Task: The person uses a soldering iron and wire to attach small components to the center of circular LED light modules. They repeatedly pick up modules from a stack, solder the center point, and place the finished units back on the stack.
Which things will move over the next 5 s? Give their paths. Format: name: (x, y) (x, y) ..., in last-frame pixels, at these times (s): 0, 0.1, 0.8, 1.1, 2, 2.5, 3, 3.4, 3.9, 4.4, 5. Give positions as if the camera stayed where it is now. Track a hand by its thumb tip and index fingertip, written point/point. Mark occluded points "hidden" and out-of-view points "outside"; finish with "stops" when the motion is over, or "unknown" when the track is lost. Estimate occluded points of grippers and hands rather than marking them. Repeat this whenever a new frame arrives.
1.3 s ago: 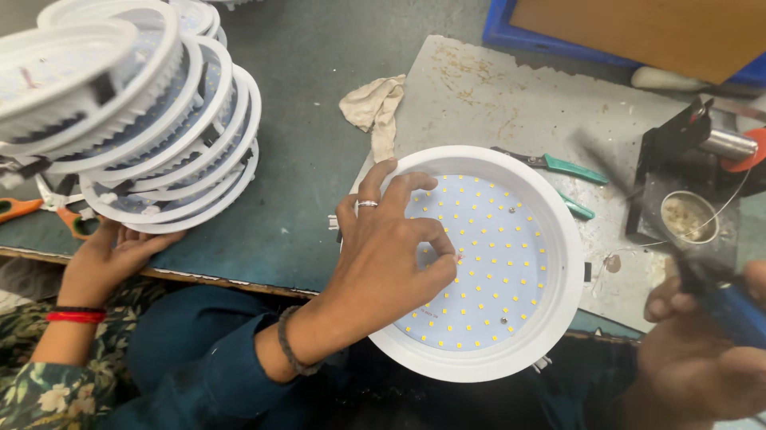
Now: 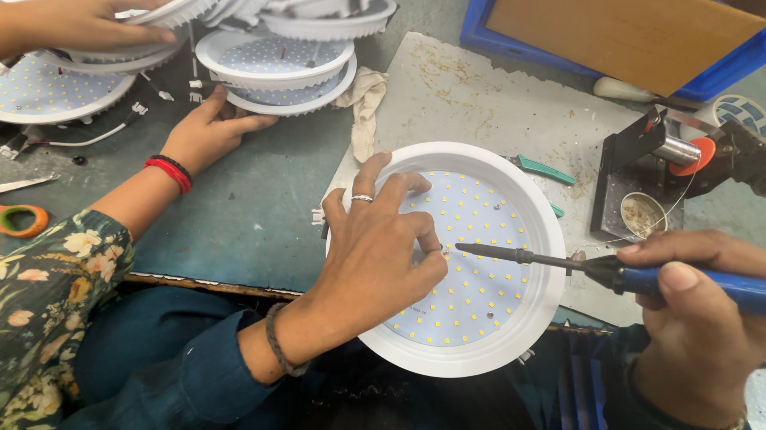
blue-handled soldering iron: (616, 275) (609, 275) (620, 275) (622, 274) (597, 256) (592, 255) (579, 248) (590, 230) (587, 229) stops
round white LED light module: (445, 258) (445, 258) (445, 258) (445, 258) (357, 152) (212, 212) (252, 208) stops
left hand: (434, 263)/(423, 261) (433, 263)/(423, 261) (435, 260)/(426, 259) (433, 259)/(425, 258) (234, 124)/(235, 86) (127, 213)/(117, 184) (413, 260)/(426, 236) (429, 269)/(441, 243) (427, 275)/(440, 256) (441, 272)/(443, 255) (460, 256)/(448, 246)
right hand: (678, 278)/(641, 268) (671, 278)/(636, 267) (686, 285)/(657, 274) (696, 277)/(661, 280) (588, 312)/(605, 276) (543, 309)/(600, 275) (525, 303)/(580, 262) (531, 298)/(589, 249) (533, 296)/(589, 247) (529, 293)/(586, 244) (530, 291)/(582, 246)

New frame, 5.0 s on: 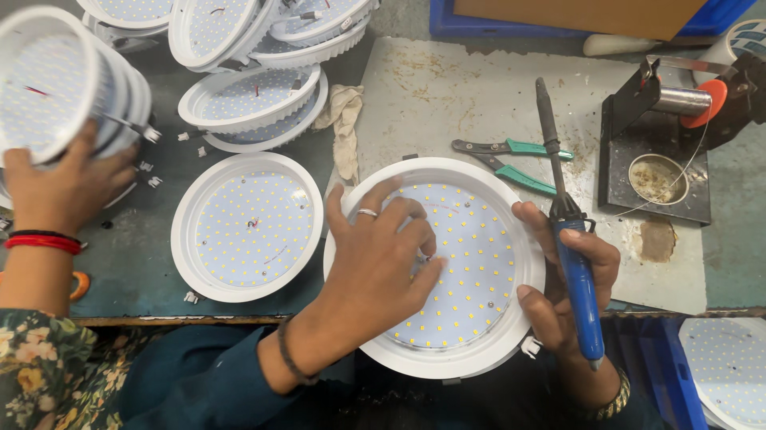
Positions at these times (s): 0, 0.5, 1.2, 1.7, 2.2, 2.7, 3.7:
blue-handled soldering iron: (567, 216) (569, 220) (570, 221) (578, 224) (575, 223) (576, 222) (591, 224)
left hand: (436, 264)/(423, 254) (420, 264)/(412, 253) (420, 259)/(417, 243) (420, 262)/(421, 252) (421, 283)/(428, 274) (426, 278)/(426, 274) (414, 275)/(414, 272)
right hand: (522, 289)/(565, 240) (523, 289)/(569, 243) (521, 291)/(568, 244) (526, 291)/(577, 248) (527, 294)/(575, 247) (527, 295)/(576, 248) (540, 297)/(603, 252)

